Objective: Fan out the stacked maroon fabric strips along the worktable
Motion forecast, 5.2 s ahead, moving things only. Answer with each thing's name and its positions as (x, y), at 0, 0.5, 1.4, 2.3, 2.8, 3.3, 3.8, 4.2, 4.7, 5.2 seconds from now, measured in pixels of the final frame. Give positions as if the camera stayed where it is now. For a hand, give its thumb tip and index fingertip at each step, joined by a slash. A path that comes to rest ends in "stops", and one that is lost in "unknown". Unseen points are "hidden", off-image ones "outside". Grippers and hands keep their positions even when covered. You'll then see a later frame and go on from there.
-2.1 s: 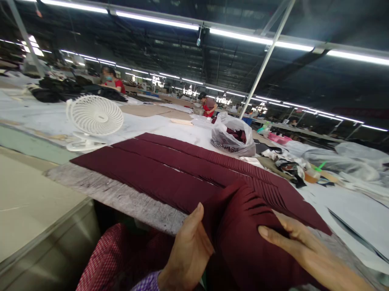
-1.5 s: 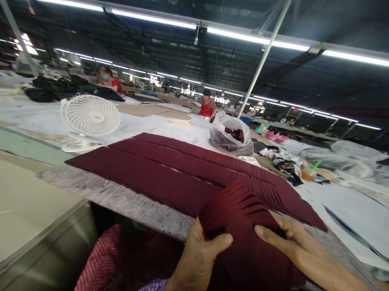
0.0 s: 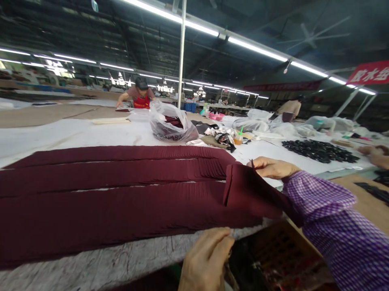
stack of maroon fabric pieces: (254, 194) (251, 199) (248, 203) (248, 202) (249, 203) (248, 203) (249, 202) (250, 202) (248, 203) (245, 204)
left hand: (227, 259)/(242, 239) (219, 250)/(236, 235) (206, 232)/(225, 216) (210, 229)/(225, 217) (211, 230)/(225, 218) (209, 230)/(224, 218) (213, 231)/(227, 214) stops
right hand: (251, 176)/(245, 179) (235, 185)/(235, 187) (237, 187)/(235, 188) (249, 188)/(242, 183) (250, 188)/(242, 184) (249, 188)/(242, 184) (250, 186)/(243, 181) (254, 188)/(246, 182) (243, 185)/(239, 179) (225, 192)/(213, 183)

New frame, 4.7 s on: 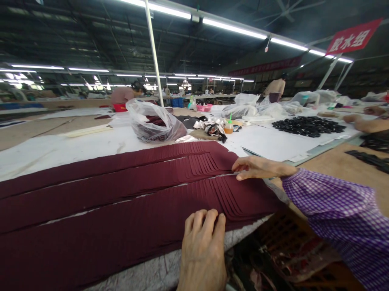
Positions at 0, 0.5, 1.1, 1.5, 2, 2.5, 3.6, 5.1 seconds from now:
left hand: (211, 235)/(223, 216) (212, 237)/(224, 215) (214, 235)/(223, 216) (211, 235)/(223, 215) (213, 232)/(221, 210) (212, 233)/(224, 215) (215, 229)/(227, 215) (224, 225)/(234, 210)
right hand: (237, 178)/(234, 172) (219, 189)/(205, 183) (220, 191)/(217, 183) (228, 185)/(225, 180) (240, 183)/(240, 182) (240, 184)/(240, 179) (252, 183)/(243, 176) (252, 183)/(242, 176)

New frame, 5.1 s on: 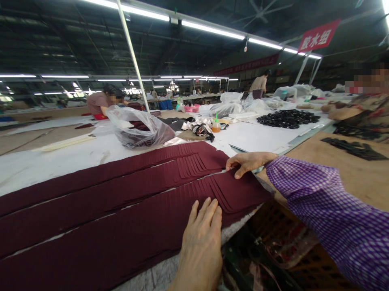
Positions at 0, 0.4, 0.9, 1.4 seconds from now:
left hand: (211, 225)/(221, 208) (220, 218)/(225, 206) stops

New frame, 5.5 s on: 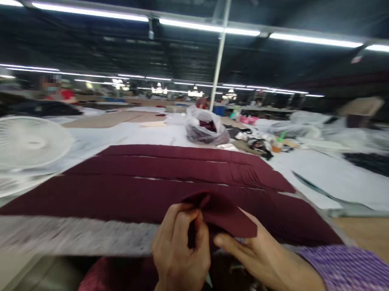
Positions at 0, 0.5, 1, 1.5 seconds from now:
stack of maroon fabric pieces: (218, 217) (315, 208) (317, 216) (315, 219)
left hand: (198, 214)/(204, 216) (269, 230)/(283, 219) (295, 245)/(303, 231) (305, 247)/(306, 231)

